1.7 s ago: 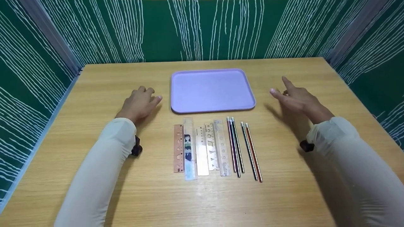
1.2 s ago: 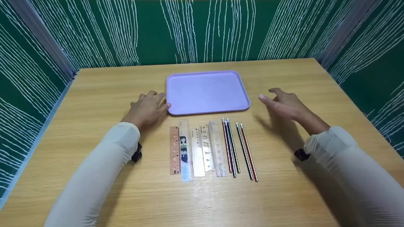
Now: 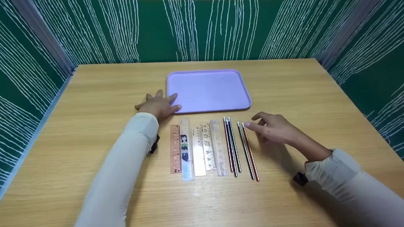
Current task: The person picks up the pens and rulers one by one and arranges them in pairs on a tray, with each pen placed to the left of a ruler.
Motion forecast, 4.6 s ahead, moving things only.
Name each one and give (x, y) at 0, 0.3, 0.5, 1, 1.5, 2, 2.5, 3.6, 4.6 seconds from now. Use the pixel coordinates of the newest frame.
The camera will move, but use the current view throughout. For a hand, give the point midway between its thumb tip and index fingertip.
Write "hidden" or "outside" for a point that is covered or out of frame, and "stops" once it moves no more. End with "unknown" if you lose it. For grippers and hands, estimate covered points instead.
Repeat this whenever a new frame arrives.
right hand: (257, 121) (256, 124) (254, 128) (254, 136) (255, 142) (254, 144) (253, 144) (253, 145) (254, 141)

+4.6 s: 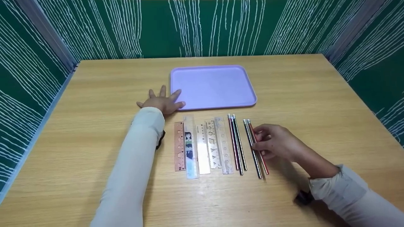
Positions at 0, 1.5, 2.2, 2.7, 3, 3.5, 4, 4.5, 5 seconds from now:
red striped pencil: (258, 147) (236, 123) (220, 107) (209, 99) (205, 93) (198, 89) (191, 87) (190, 87) (186, 89)
right hand: (259, 139) (240, 115) (223, 99) (214, 92) (210, 87) (203, 82) (198, 80) (196, 81) (193, 83)

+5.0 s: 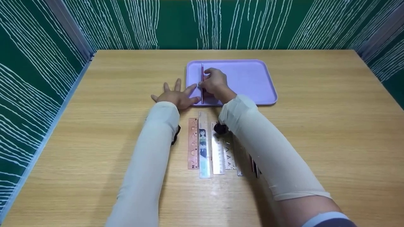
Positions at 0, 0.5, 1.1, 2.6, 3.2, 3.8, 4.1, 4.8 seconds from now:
clear plastic ruler: (240, 160) (240, 160) (240, 160) (240, 160) (240, 160) (247, 149) stops
right hand: (210, 78) (209, 80) (209, 82) (241, 110) (243, 118) (245, 127) stops

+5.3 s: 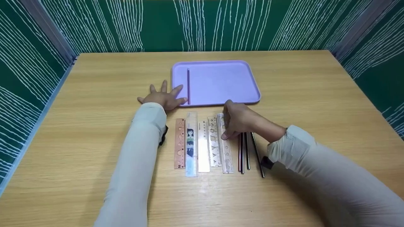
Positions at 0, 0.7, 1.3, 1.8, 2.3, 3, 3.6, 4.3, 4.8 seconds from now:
clear plastic ruler: (225, 143) (225, 142) (223, 140) (224, 134) (220, 122) (216, 101) (209, 94) (203, 83) (203, 81)
right hand: (232, 126) (231, 123) (228, 122) (229, 116) (225, 105) (222, 85) (216, 79) (213, 69) (212, 69)

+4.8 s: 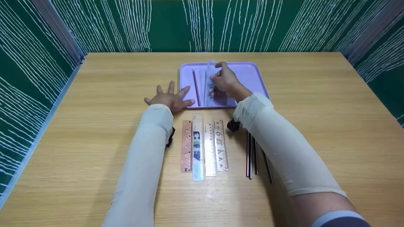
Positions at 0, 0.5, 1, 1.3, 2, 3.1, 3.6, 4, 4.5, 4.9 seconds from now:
clear plastic ruler: (210, 82) (206, 84) (207, 85) (205, 86) (203, 88) (202, 88) stops
right hand: (220, 70) (216, 75) (216, 73) (214, 74) (211, 80) (206, 80) (205, 81) (221, 72) (246, 88) (263, 105)

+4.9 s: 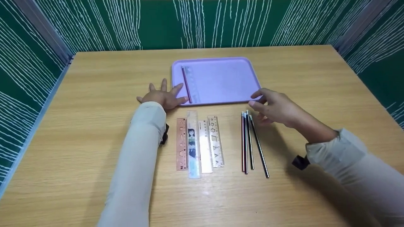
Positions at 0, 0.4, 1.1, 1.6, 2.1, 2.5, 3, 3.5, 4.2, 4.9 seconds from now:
dark green striped pencil: (259, 146) (259, 146) (259, 146) (261, 147) (263, 147) (266, 143) (266, 142) (260, 133) (245, 122) (225, 109)
right hand: (257, 100) (261, 111) (265, 135) (266, 142) (266, 140) (269, 136) (271, 135) (266, 126) (251, 116) (231, 103)

